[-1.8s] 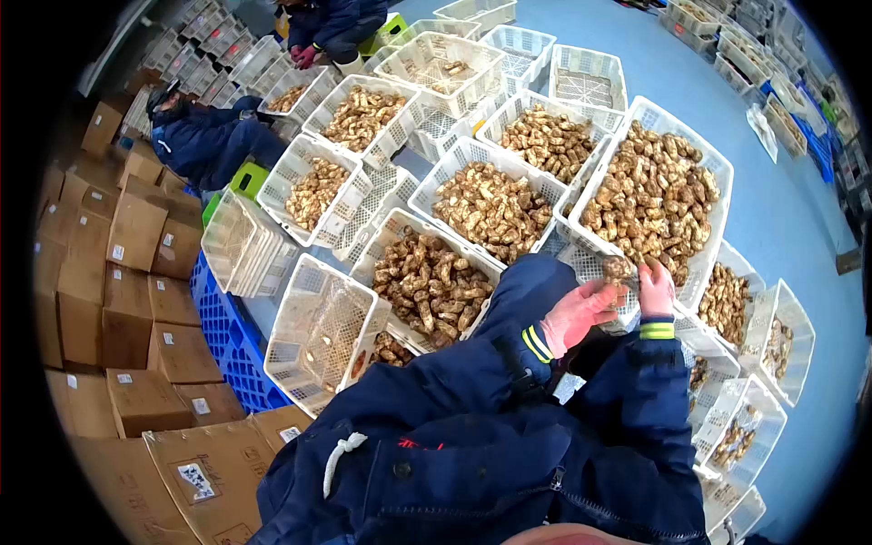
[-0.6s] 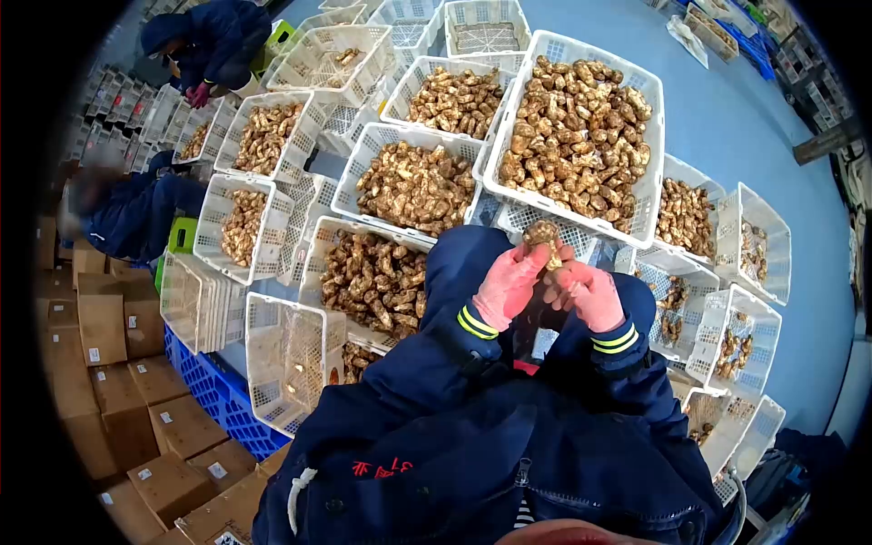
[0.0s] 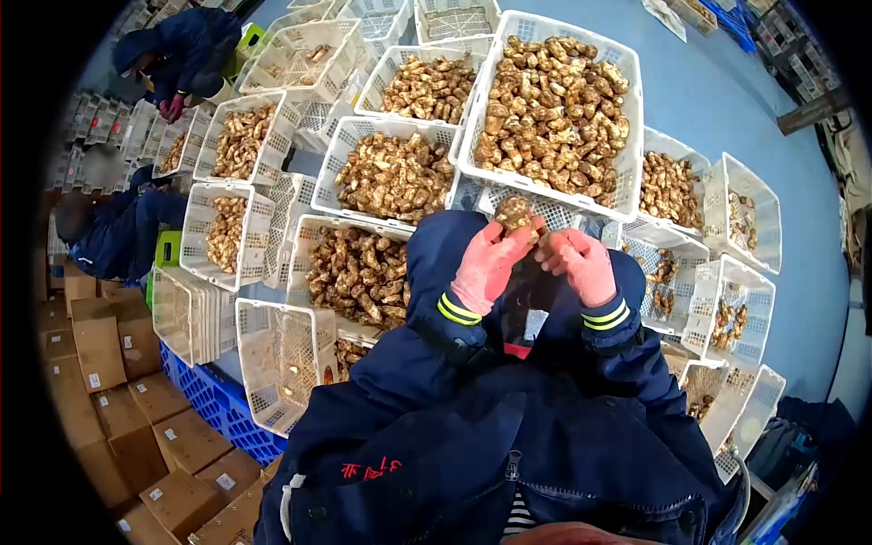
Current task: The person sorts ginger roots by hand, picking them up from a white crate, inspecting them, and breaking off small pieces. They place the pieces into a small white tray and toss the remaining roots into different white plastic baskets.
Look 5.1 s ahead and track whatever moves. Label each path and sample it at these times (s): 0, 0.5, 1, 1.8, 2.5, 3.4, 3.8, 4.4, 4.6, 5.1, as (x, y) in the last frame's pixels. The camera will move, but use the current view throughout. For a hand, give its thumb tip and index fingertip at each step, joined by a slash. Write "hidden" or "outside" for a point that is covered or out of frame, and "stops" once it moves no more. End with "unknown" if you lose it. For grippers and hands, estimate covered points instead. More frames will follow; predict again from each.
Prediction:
brown root with a round head: (515, 215) (517, 221) (563, 218) hidden hidden hidden hidden hidden hidden hidden
long pale root: hidden hidden hidden hidden hidden (530, 215) (532, 228) (507, 208) (516, 207) (498, 207)
left hand: (519, 227)/(529, 214) (516, 233)/(526, 221) (530, 239)/(545, 222) (411, 137)/(442, 116) (488, 202)/(514, 199) (525, 216)/(540, 217) (530, 229)/(541, 239) (499, 211)/(533, 203) (495, 210)/(522, 200) (494, 202)/(518, 206)
right hand: (556, 237)/(545, 243) (572, 239)/(565, 220) (572, 238)/(576, 197) (583, 210)/(581, 191) (537, 170)/(525, 160) (544, 201)/(532, 184) (598, 180)/(586, 170) (538, 241)/(520, 236) (532, 233)/(529, 221) (590, 179)/(584, 171)

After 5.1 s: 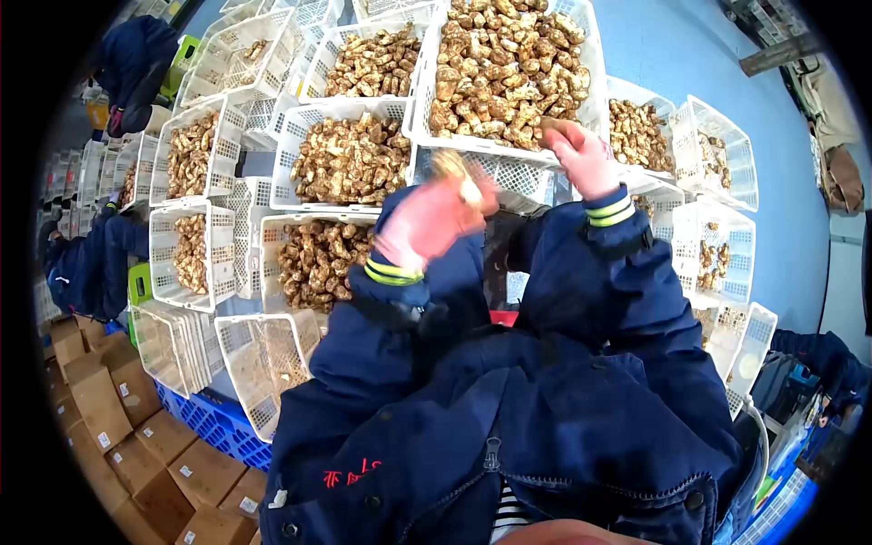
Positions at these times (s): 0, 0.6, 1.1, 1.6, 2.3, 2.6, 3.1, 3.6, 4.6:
small pale root: hidden hidden (491, 138) (383, 188) hidden hidden hidden hidden hidden
small tan root: hidden hidden hidden hidden hidden hidden hidden (544, 120) (500, 184)
left hand: (451, 172)/(477, 172) (418, 152)/(455, 148) (446, 163)/(458, 151) (380, 185)/(393, 175) (284, 264)/(303, 245) (419, 212)/(448, 203) (455, 204)/(482, 200) (471, 198)/(494, 194) (505, 200)/(523, 202)
right hand: (551, 132)/(544, 124) (492, 129)/(485, 115) (507, 131)/(498, 114) (506, 122)/(505, 112) (499, 130)/(488, 127) (511, 137)/(508, 118) (539, 129)/(536, 111) (566, 121)/(559, 103) (515, 199)/(517, 161)

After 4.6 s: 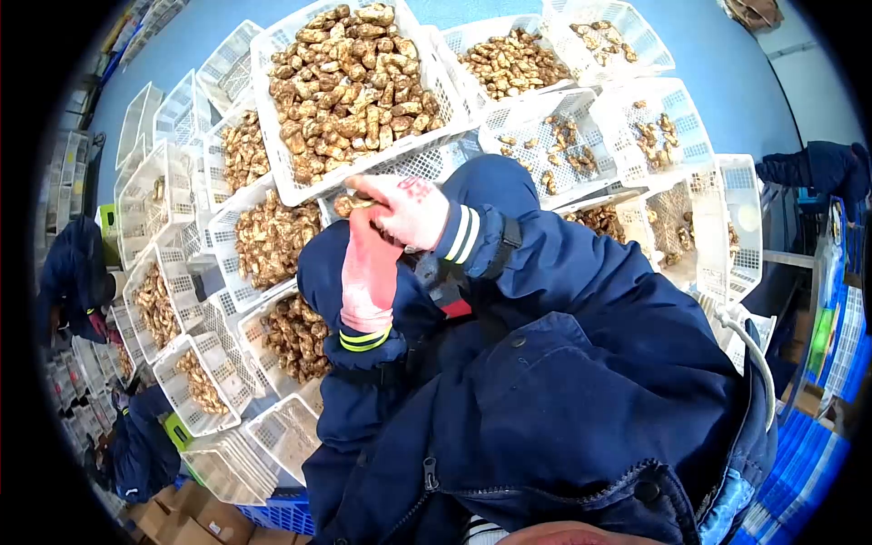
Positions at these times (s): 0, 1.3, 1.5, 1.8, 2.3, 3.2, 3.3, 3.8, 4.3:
slender pale root: hidden hidden hidden hidden hidden (364, 103) (390, 91) (406, 131) (394, 172)
left hand: (365, 216)/(389, 203) (357, 260)/(389, 239) (326, 238)/(355, 218) (321, 210)/(347, 192) (327, 213)/(354, 196) (326, 216)/(352, 199) (326, 217)/(353, 200) (356, 193)/(364, 180) (366, 194)/(370, 178)
right hand: (373, 209)/(356, 175) (532, 83)/(521, 70) (472, 83)/(461, 76) (370, 101)/(364, 85) (367, 106)/(360, 104) (379, 95)/(375, 90) (405, 78)/(400, 73) (433, 115)/(419, 112) (414, 163)/(396, 152)

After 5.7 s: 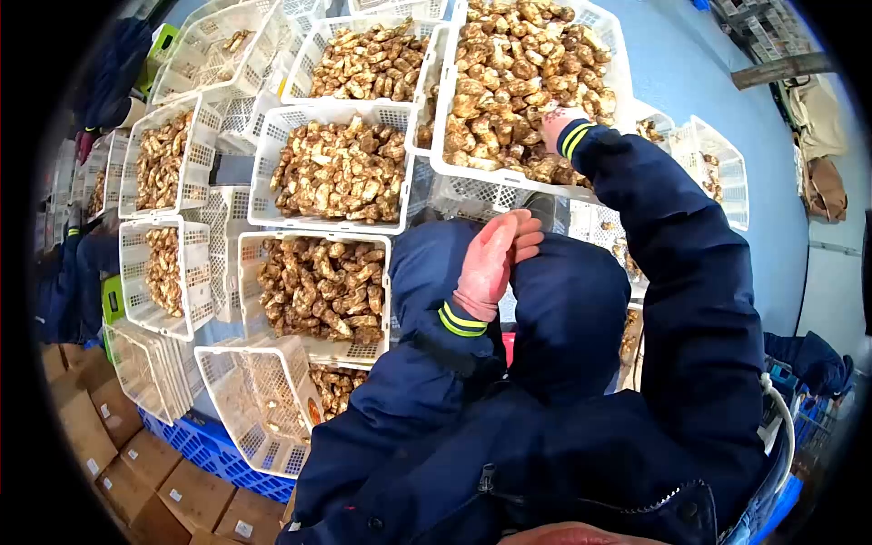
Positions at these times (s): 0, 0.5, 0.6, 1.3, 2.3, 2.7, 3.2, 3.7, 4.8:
stubby brown root: hidden (639, 156) (641, 164) (664, 248) hidden hidden hidden hidden hidden
short tan root: hidden hidden hidden hidden hidden hidden (652, 125) (616, 165) (546, 197)
right hand: (549, 134)/(554, 124) (669, 168)/(639, 125) (662, 171)/(632, 138) (672, 247)/(662, 230) (625, 104)/(621, 81) (602, 105)/(591, 79) (663, 138)/(643, 102) (627, 173)/(600, 139) (562, 205)/(552, 183)

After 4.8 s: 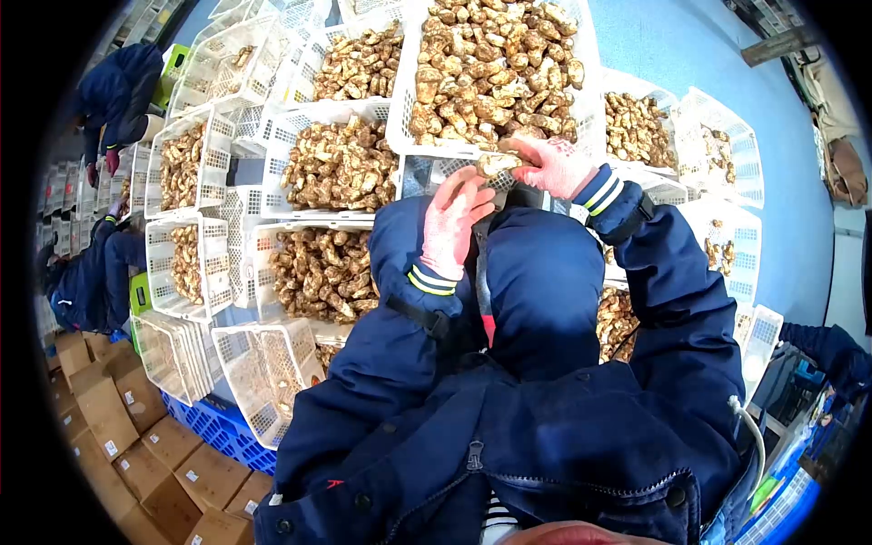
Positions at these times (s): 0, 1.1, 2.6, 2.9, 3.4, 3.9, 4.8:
short tan root: (499, 163) (620, 304) hidden hidden hidden hidden hidden
pale root with a brown tip: hidden hidden hidden hidden hidden (557, 96) (480, 166)
left hand: (467, 183)/(471, 166) (463, 182)/(479, 175) (464, 183)/(482, 178) (467, 182)/(485, 178) (466, 184)/(484, 178) (466, 184)/(482, 176) (477, 170)/(479, 161)
right hand: (515, 169)/(505, 150) (618, 297)/(622, 285) (564, 113)/(558, 95) (564, 120)/(545, 99) (568, 118)/(546, 114) (568, 111)/(557, 85) (562, 135)/(536, 116)

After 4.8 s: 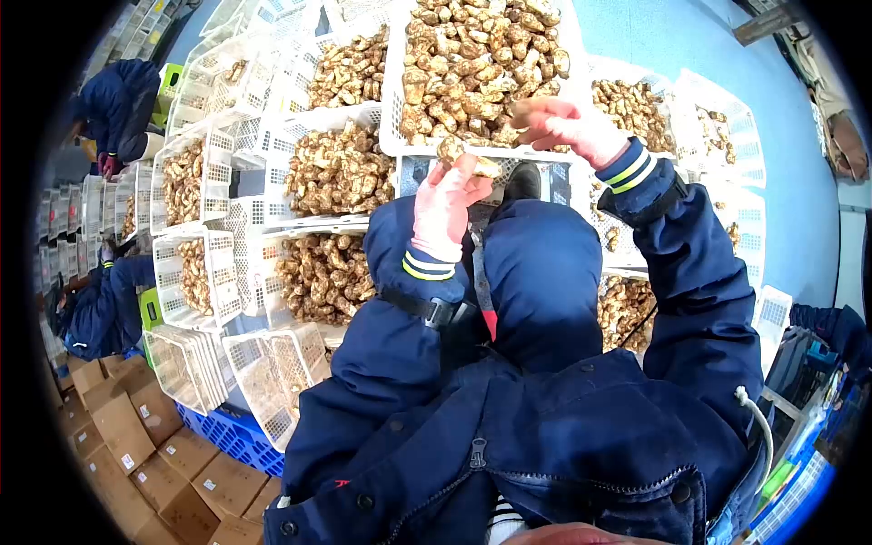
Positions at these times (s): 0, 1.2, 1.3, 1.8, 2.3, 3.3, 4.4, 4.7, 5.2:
pale root with a brown tip: (466, 158) (513, 142) (499, 144) (488, 146) outside hidden hidden hidden hidden
thick mottled root: hidden hidden hidden hidden hidden hidden (540, 31) (549, 26) (480, 127)
left hand: (463, 162)/(466, 153) (480, 159)/(484, 137) (472, 159)/(471, 130) (469, 163)/(464, 141) (440, 173)/(455, 166) (444, 168)/(463, 165) (389, 146)/(416, 141) (412, 141)/(437, 136) (464, 145)/(456, 113)
right hand: (541, 119)/(517, 104) (535, 153)/(514, 116) (517, 161)/(492, 118) (514, 157)/(500, 129) (482, 17)/outside (543, 72)/(535, 51) (532, 37)/(549, 29) (545, 34)/(554, 29) (516, 87)/(489, 95)

